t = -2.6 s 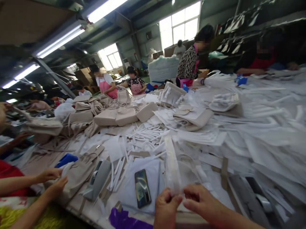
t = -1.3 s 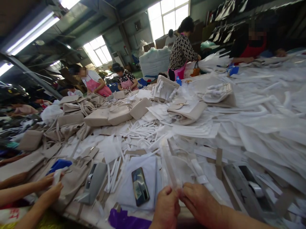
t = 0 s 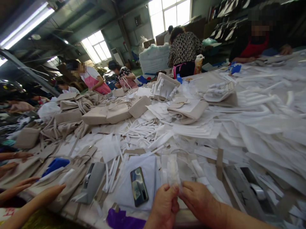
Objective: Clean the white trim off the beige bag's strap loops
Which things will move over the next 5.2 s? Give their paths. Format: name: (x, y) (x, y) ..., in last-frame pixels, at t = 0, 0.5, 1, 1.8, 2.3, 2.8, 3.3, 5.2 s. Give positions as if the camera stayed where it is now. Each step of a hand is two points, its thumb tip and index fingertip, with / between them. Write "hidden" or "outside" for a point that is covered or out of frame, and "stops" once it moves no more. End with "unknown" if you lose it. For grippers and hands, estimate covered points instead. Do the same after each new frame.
white-wrapped bag strap: (174, 173) (175, 169) (174, 169) (172, 165) (174, 167) (174, 166) (173, 167) (179, 177)
left hand: (177, 185)/(175, 192) (178, 179)/(175, 186) (176, 179)/(174, 183) (172, 169)/(174, 176) (173, 160)/(173, 161) (173, 155)/(173, 157) (170, 168)/(171, 163) (174, 185)/(173, 184)
right hand: (181, 197)/(183, 204) (174, 179)/(178, 185) unknown

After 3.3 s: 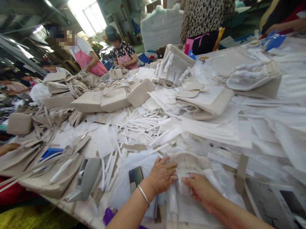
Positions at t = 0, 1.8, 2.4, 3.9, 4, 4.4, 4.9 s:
white-wrapped bag strap: (182, 178) (190, 196) (184, 189) (183, 187) (181, 185) (174, 189) (169, 194)
left hand: (178, 179)/(178, 171) (184, 204)/(182, 203) (185, 196)/(187, 197) (185, 194)/(186, 198) (183, 193)/(182, 194) (178, 199)/(174, 198) (171, 202)/(171, 203)
right hand: (180, 178)/(184, 183) (186, 194)/(186, 199) (183, 190)/(182, 197) (210, 160)/(206, 161) (237, 173)/(231, 175) outside outside

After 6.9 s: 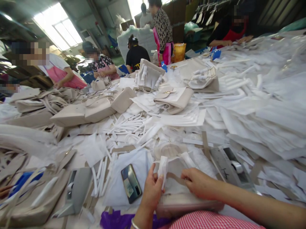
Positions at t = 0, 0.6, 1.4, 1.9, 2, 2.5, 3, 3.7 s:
white-wrapped bag strap: (163, 170) (162, 170) (163, 170) (165, 171) (164, 171) (163, 172) (160, 175) (162, 178)
short beige strip: (176, 179) (173, 180) (174, 189) (175, 189) (175, 189) (174, 182) (167, 182) (158, 181)
left hand: (163, 173)/(154, 165) (163, 173)/(155, 165) (163, 177)/(154, 164) (165, 176)/(161, 172) (165, 176)/(162, 171) (165, 178)/(164, 181) (165, 180)/(164, 183) (165, 180)/(166, 186)
right hand: (188, 184)/(184, 187) (180, 185)/(174, 186) (161, 175)/(160, 176) (163, 175)/(162, 177) (163, 175)/(162, 177) (164, 177)/(163, 178) (163, 179)/(165, 185) (162, 173)/(159, 174)

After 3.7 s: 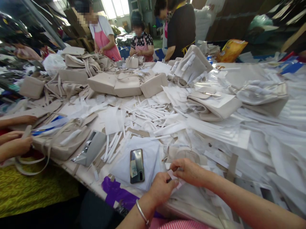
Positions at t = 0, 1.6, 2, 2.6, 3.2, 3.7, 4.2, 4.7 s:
white-wrapped bag strap: (175, 179) (174, 178) (174, 179) (173, 179) (176, 180) (183, 178) stops
left hand: (178, 183)/(176, 189) (176, 184)/(173, 188) (176, 184)/(174, 186) (178, 186)/(177, 189) (179, 185)/(179, 190) (179, 184)/(176, 189) (181, 184)/(178, 182) (178, 181)/(176, 177)

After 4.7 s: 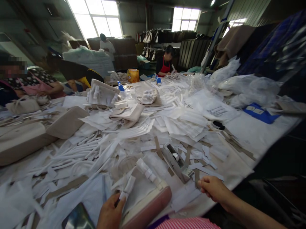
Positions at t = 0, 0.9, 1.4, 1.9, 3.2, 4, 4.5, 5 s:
white-wrapped bag strap: (127, 189) (114, 201) (116, 200) (115, 199) (119, 197) (122, 189) (122, 186) (119, 190)
left hand: (123, 197)/(123, 195) (120, 205)/(123, 202) (120, 203)/(121, 203) (119, 204)/(120, 199) (121, 204)/(125, 203) (123, 202)/(121, 200) (123, 198)/(121, 200) (112, 201)/(114, 206)
right hand: (197, 182)/(200, 188) (118, 197)/(120, 201) (122, 197)/(124, 199) unknown

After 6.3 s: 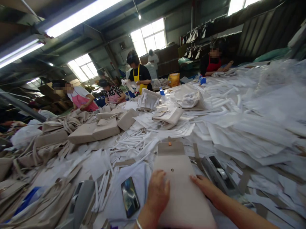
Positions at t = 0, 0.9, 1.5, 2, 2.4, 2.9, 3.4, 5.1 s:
beige handbag: (179, 188) (169, 176) stops
black smartphone: (130, 197) (130, 197) (129, 195) (132, 198) (123, 199) (125, 184) (125, 191) (125, 191)
thin white wrapping sheet: (127, 192) (127, 192) (127, 192) (127, 193) (128, 188) (154, 162) (169, 170) (168, 175)
left hand: (167, 183)/(167, 177) (172, 175)/(167, 164) (129, 188)/(128, 185) (133, 194)/(119, 190) (122, 192)/(111, 188) (131, 173)/(129, 170) (170, 172)/(173, 170) (173, 172)/(170, 161)

